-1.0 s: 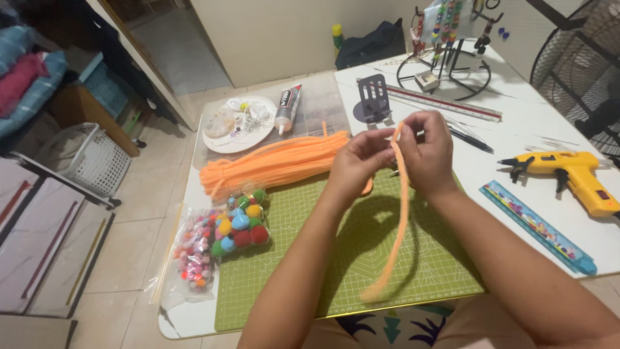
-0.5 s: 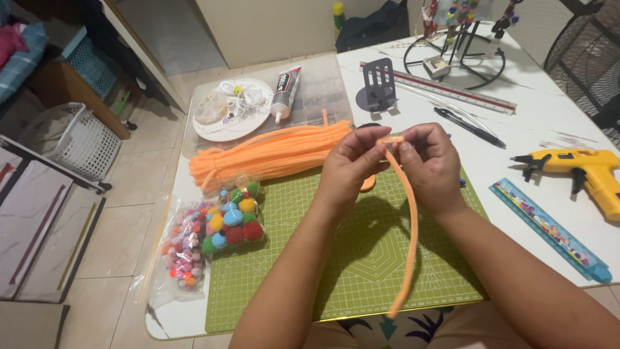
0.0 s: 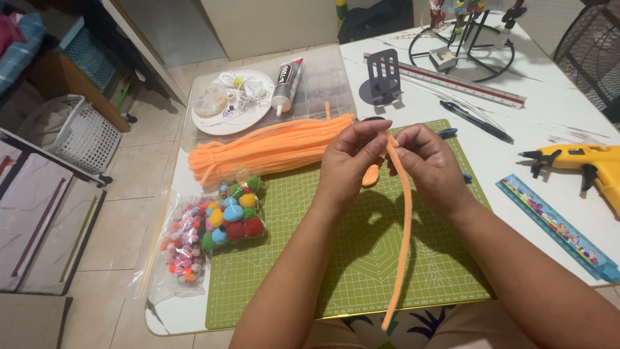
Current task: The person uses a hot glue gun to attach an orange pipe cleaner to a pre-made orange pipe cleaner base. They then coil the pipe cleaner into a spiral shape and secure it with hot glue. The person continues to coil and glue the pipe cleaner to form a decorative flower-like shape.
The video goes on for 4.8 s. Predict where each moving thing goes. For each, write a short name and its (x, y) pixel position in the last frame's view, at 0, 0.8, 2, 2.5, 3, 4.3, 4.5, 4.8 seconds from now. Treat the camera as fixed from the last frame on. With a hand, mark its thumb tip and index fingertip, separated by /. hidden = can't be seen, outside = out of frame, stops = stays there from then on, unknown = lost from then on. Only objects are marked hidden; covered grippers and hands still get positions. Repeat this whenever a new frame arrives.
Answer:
orange pipe cleaner: (408, 221) (442, 201) (488, 155) (511, 150) (492, 156) (476, 83) (480, 100) (391, 150)
left hand: (382, 141)/(386, 126) (383, 138)/(382, 127) (382, 138)/(384, 141) (385, 148)/(381, 143) (386, 146)/(386, 144) (380, 149)/(381, 154) (382, 151)/(383, 154) (388, 153)/(384, 153)

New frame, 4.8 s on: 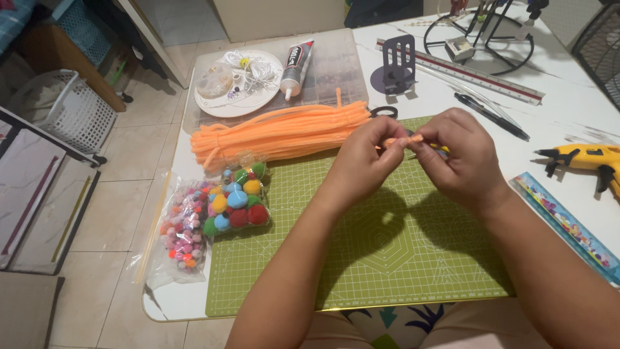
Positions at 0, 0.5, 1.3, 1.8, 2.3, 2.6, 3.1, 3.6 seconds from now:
orange pipe cleaner: (411, 140) (469, 205) (442, 87) (473, 76) (492, 99) (466, 117) (506, 118) (474, 125)
left hand: (407, 142)/(402, 143) (397, 134)/(397, 136) (403, 132)/(401, 125) (398, 128)/(397, 132) (405, 137)/(394, 141) (395, 125)/(394, 137) (404, 133)/(397, 140) (395, 127)/(388, 132)
right hand: (413, 144)/(421, 142) (416, 142)/(418, 125) (428, 132)/(426, 135) (420, 136)/(413, 136) (410, 147)/(413, 150) (419, 133)/(412, 140) (411, 148)/(409, 148) (415, 143)/(409, 147)

